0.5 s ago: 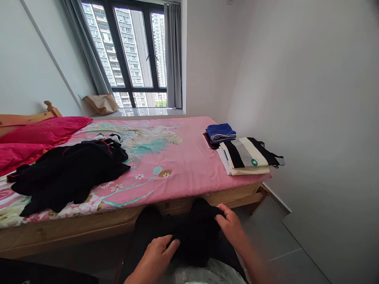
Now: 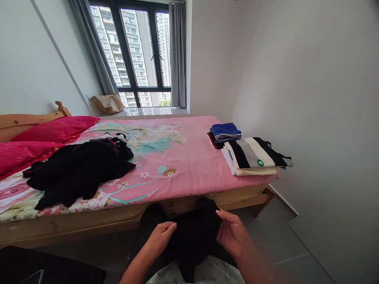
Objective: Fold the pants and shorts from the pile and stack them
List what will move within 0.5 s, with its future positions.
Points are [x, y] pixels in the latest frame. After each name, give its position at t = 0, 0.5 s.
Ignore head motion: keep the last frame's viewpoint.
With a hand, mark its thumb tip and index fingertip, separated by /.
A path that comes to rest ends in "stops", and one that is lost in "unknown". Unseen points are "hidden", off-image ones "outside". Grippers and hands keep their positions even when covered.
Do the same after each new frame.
left hand: [179, 226]/[176, 232] [175, 240]/[179, 246]
right hand: [215, 211]/[211, 205] [206, 211]/[205, 202]

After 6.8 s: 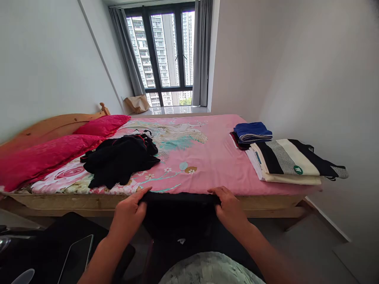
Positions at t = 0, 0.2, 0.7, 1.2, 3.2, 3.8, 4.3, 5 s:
black shorts with white CHINA lettering: [180, 216] [184, 208] [200, 187] [202, 175] [210, 203] [200, 118] [195, 178] [196, 181]
left hand: [144, 202]/[151, 188] [139, 188]/[149, 181] [159, 166]/[170, 161] [160, 146]/[166, 148] [159, 165]/[160, 163] [163, 100]/[163, 98] [176, 209]/[177, 204] [181, 211]/[177, 211]
right hand: [222, 206]/[209, 192] [231, 187]/[219, 175] [241, 151]/[228, 148] [247, 141]/[235, 139] [265, 157]/[255, 148] [247, 92]/[245, 86] [230, 205]/[226, 201] [227, 207]/[231, 205]

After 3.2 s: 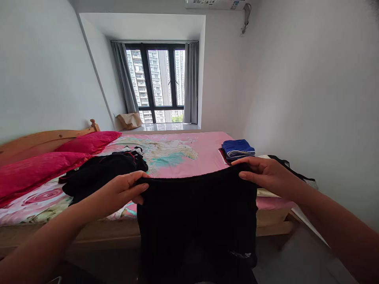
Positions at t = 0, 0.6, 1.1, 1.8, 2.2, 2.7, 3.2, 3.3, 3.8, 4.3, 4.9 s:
black shorts with white CHINA lettering: [197, 221] [188, 140] [186, 196] [187, 200] [187, 198] [187, 199] [188, 196] [186, 195] [186, 196] [186, 199] [185, 230]
left hand: [150, 185]/[151, 183] [156, 124]/[156, 122] [166, 233]/[167, 227] [171, 236]/[167, 236] [175, 232]/[173, 234] [179, 226]/[178, 225] unknown
right hand: [241, 175]/[235, 167] [226, 119]/[224, 114] [222, 225]/[217, 221] [218, 227]/[223, 224] [217, 228]/[222, 229] [217, 228]/[221, 232] [205, 222]/[207, 222] [198, 219]/[199, 218] [192, 219]/[192, 215] [196, 224]/[190, 215] [202, 231]/[194, 224]

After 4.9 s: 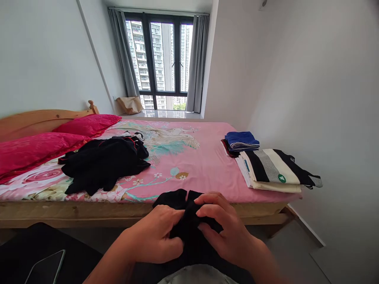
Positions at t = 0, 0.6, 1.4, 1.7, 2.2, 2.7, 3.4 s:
black shorts with white CHINA lettering: [188, 221] [197, 236] [203, 232] [203, 229] [201, 224] [216, 196] [236, 198]
left hand: [175, 242]/[177, 238] [195, 237]/[195, 239] [181, 230]/[196, 220] [191, 223]/[191, 214] [204, 214]/[203, 197] [180, 172]/[183, 176] [188, 213]/[204, 215]
right hand: [206, 223]/[199, 216] [213, 238]/[209, 234] [218, 226]/[206, 203] [222, 214]/[214, 206] [196, 222]/[201, 196] [224, 169]/[233, 165] [254, 166]/[261, 159]

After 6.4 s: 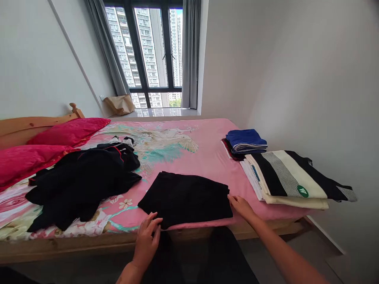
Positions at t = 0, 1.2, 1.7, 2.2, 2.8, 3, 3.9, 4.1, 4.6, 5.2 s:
black shorts with white CHINA lettering: [187, 199] [187, 199] [188, 198] [196, 203] [200, 204] stops
left hand: [158, 225]/[162, 219] [142, 206]/[140, 202] [164, 226]/[171, 218] [178, 237]/[183, 235] [156, 214]/[154, 213] [158, 215]/[152, 220] [156, 219]/[154, 215] [160, 215]/[156, 214] [167, 185]/[163, 191] [168, 180]/[166, 182]
right hand: [229, 194]/[230, 201] [222, 192]/[224, 195] [222, 191]/[223, 195] unknown

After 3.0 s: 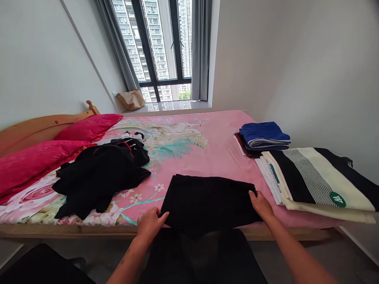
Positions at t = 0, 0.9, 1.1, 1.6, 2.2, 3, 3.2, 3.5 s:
left hand: [166, 212]/[160, 217] [164, 216]/[162, 212] [167, 213]/[164, 210] [175, 181]/[171, 187] [176, 177]/[174, 179] [174, 174]/[173, 173] [175, 171]/[174, 170] [179, 176]/[174, 174]

